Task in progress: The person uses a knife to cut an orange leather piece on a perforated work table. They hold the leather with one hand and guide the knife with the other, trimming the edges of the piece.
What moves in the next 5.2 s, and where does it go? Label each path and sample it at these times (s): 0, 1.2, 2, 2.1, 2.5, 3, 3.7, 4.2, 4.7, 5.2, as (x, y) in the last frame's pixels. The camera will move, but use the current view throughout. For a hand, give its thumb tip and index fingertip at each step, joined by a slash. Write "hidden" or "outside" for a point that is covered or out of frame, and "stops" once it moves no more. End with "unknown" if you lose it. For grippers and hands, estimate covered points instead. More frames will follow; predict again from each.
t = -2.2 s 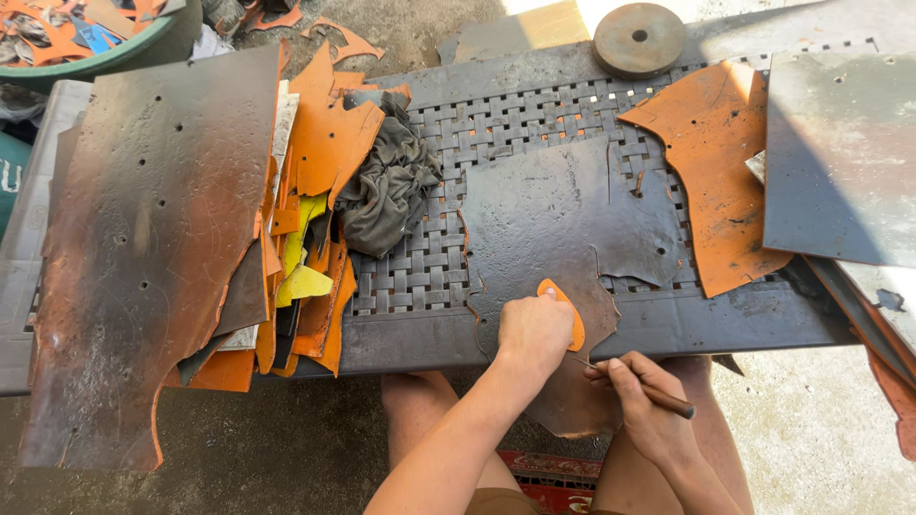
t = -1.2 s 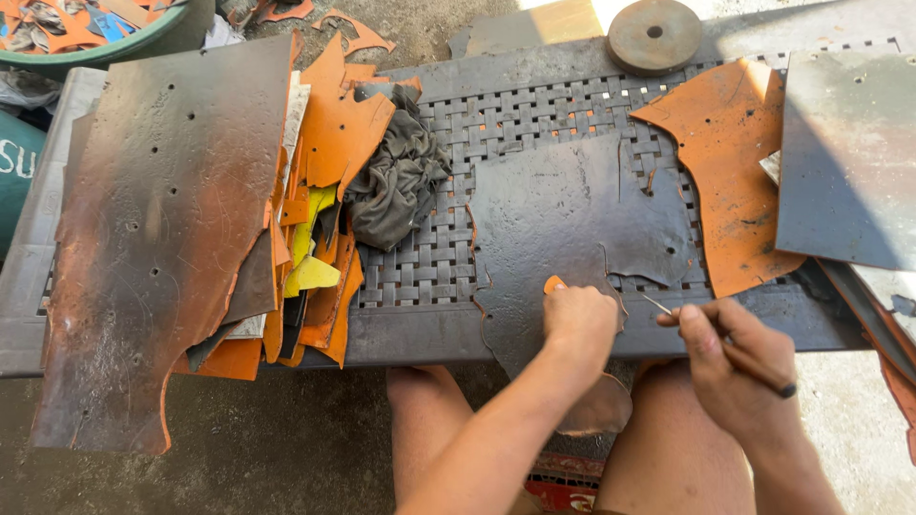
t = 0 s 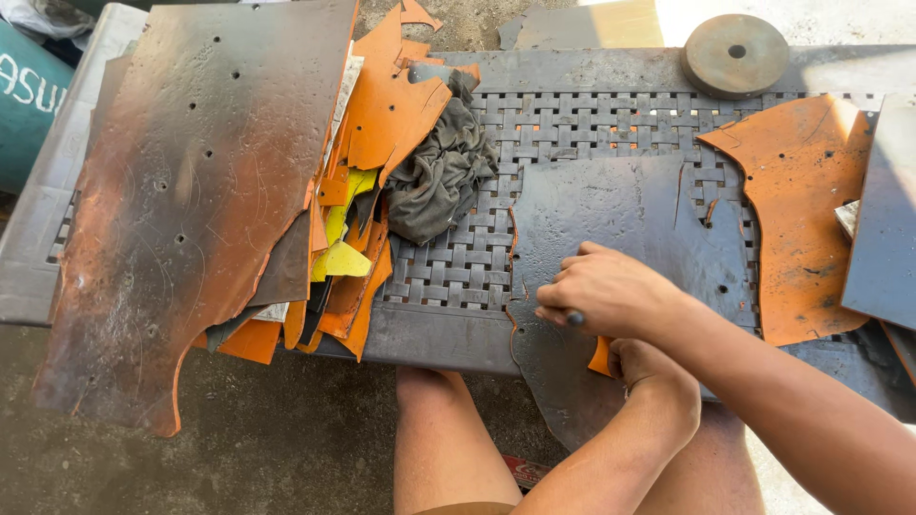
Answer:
small curved orange piece: (601, 358) (627, 333) stops
thin knife with wooden handle: (572, 316) (685, 389) stops
left hand: (647, 374)/(637, 365) (627, 365)/(621, 327) stops
right hand: (547, 317)/(572, 313) (641, 381)/(667, 380) (643, 374)/(668, 376) stops

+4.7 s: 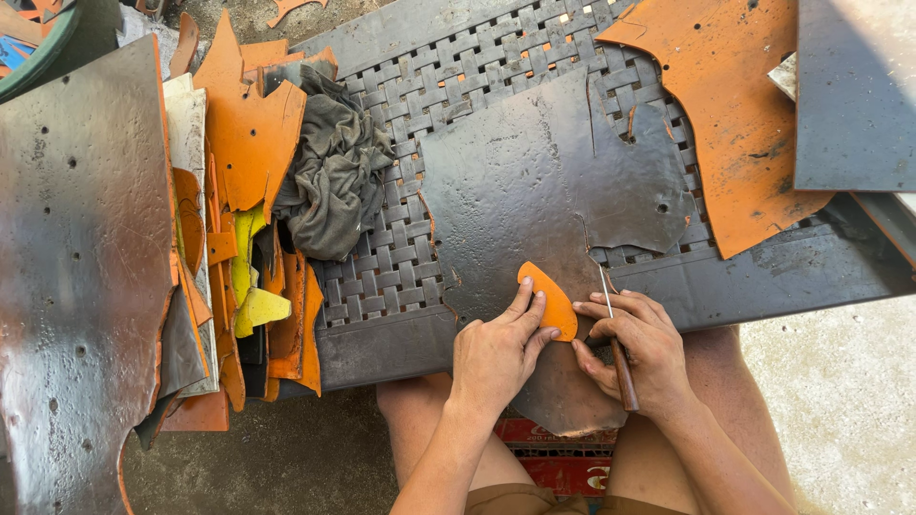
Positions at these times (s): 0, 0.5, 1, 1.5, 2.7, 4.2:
thin knife with wooden handle: (617, 345) (617, 345) (618, 345) (617, 345) (565, 247) (496, 234)
left hand: (555, 331)/(541, 298) (557, 333)/(541, 298) (556, 333)/(542, 299) (557, 331)/(543, 298) (585, 347)/(573, 332) (578, 352)/(570, 342)

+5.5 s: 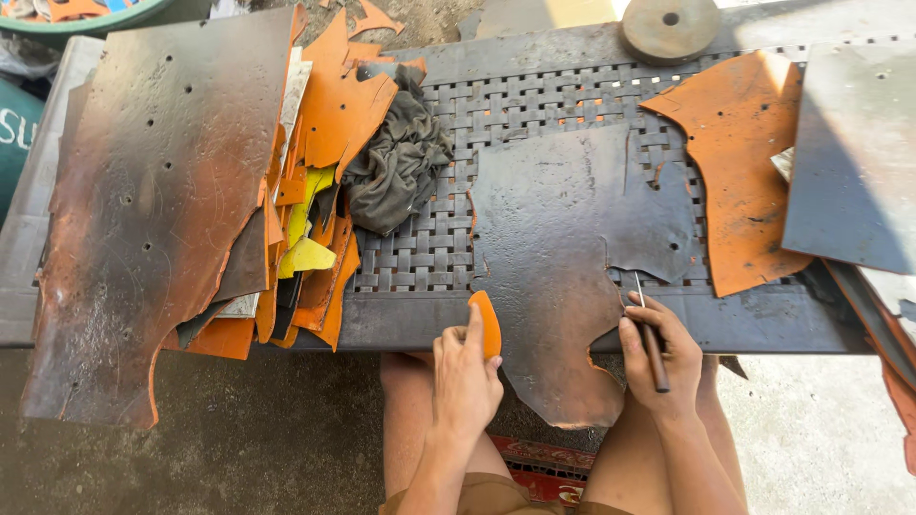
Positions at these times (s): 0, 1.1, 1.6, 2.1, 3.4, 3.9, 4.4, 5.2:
small curved orange piece: (487, 323) (586, 285) (595, 275) (595, 280) (593, 277) (596, 269) (586, 272) (586, 269)
thin knife with wooden handle: (650, 339) (664, 340) (641, 312) (645, 314) (644, 311) (626, 309) (648, 310) (649, 317)
left hand: (492, 360)/(471, 304) (593, 310)/(576, 273) (599, 306)/(586, 272) (584, 300)/(582, 268) (589, 299)/(584, 271) (565, 299)/(563, 250) (592, 300)/(577, 261) (592, 298)/(556, 252)
right hand: (624, 323)/(631, 310) (634, 327)/(636, 311) (605, 325)/(615, 290) (615, 332)/(617, 292) (610, 327)/(616, 294) (599, 311)/(615, 289) (614, 302)/(628, 293) (611, 315)/(627, 304)

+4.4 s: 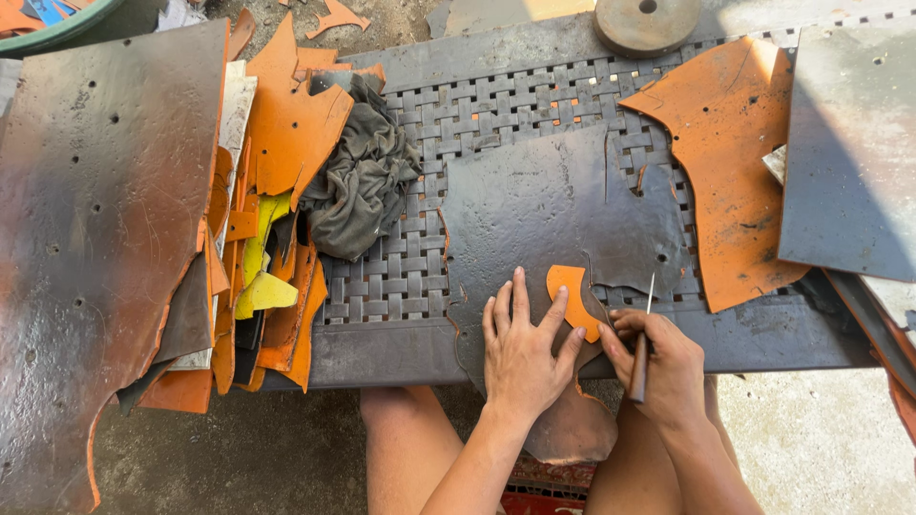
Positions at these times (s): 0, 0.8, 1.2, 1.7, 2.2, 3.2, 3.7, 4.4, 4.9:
thin knife with wooden handle: (643, 342) (644, 349) (640, 348) (638, 296) (646, 337) (651, 342) (657, 337) (649, 345) (640, 333)
left hand: (581, 333)/(563, 289) (581, 330)/(539, 280) (580, 329)/(551, 282) (591, 323)/(543, 293) (546, 278)/(561, 256) (586, 341)/(557, 289) (596, 355)/(556, 290) (583, 343)/(548, 314) (588, 339)/(559, 300)
right hand: (605, 333)/(620, 323) (602, 346)/(619, 336) (594, 349)/(616, 336) (611, 300)/(616, 284) (605, 341)/(630, 334) (614, 340)/(639, 347) (619, 333)/(644, 337) (610, 345)/(634, 348) (608, 325)/(626, 332)

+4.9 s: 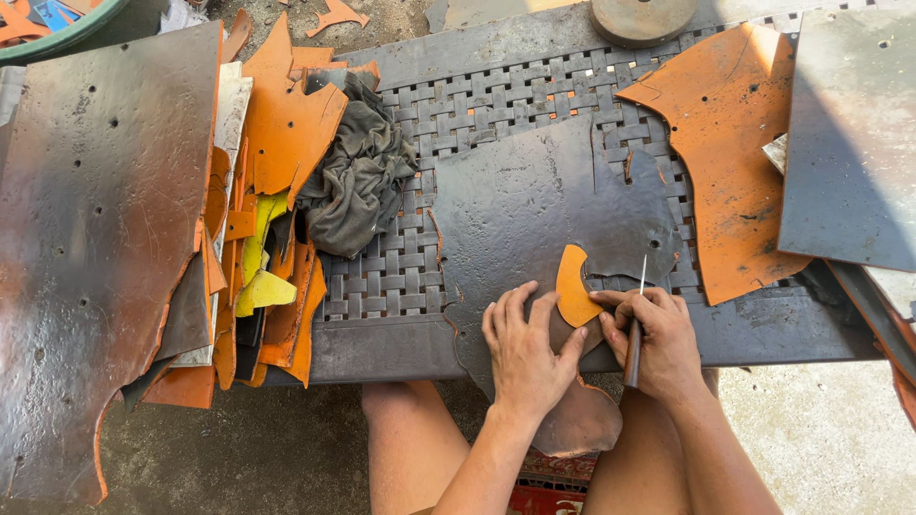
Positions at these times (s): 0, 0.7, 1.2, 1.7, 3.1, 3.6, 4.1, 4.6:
small curved orange piece: (572, 288) (563, 277) (563, 294) (578, 309) stops
thin knife with wooden handle: (635, 326) (629, 318) (658, 319) (661, 319) (651, 324) (667, 338) (654, 344) (641, 342)
left hand: (583, 333)/(554, 294) (572, 318)/(537, 265) (547, 301)/(522, 255) (546, 303)/(560, 290) (600, 341)/(562, 302) (584, 333)/(551, 293) (584, 332)/(552, 294) (574, 331)/(547, 289)
right hand: (604, 319)/(621, 325) (594, 313)/(614, 318) (624, 295)/(643, 310) (626, 291)/(644, 312) (620, 309)/(633, 320) (637, 322)/(648, 334) (615, 334)/(638, 342) (596, 349)/(626, 343)

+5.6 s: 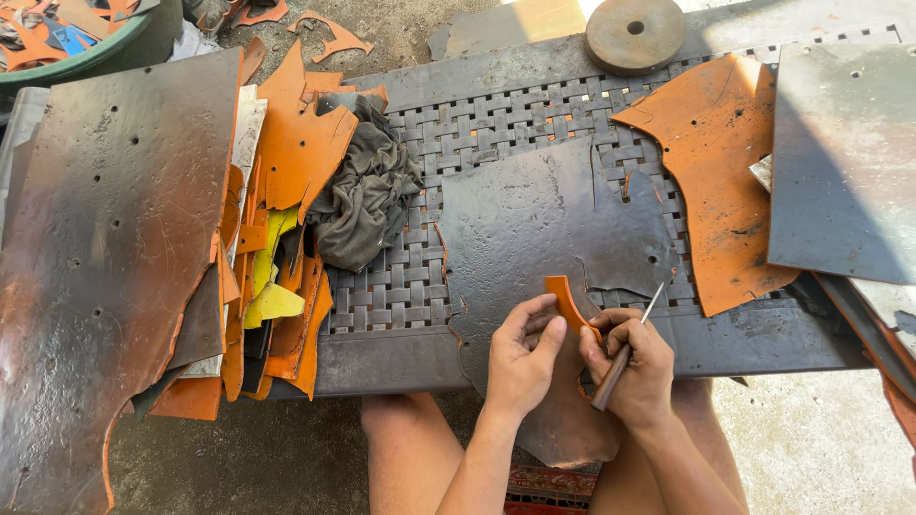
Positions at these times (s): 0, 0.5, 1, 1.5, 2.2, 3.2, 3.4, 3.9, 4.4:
small curved orange piece: (568, 306) (581, 330) (564, 332) (568, 339) (544, 323) (533, 327) stops
thin knife with wooden handle: (625, 352) (656, 346) (630, 364) (641, 347) (614, 365) (590, 362) (593, 365) stops
dark irregular leather sheet: (547, 259) (547, 259) (547, 259) (547, 259) (551, 274) (536, 274) stops
left hand: (563, 320)/(557, 297) (562, 335)/(578, 319) (562, 329)/(545, 303) (577, 374)/(562, 315) (546, 354)/(522, 291) (528, 374)/(525, 315) (522, 374)/(525, 317) (525, 373)/(516, 308) (549, 360)/(502, 340)
right hand: (582, 334)/(612, 348) (603, 337)/(640, 347) (594, 339)/(618, 361) (601, 334)/(630, 345) (580, 352)/(593, 347) (552, 368)/(563, 357) (564, 368)/(568, 359) (562, 367)/(572, 361) (565, 367)/(575, 364)

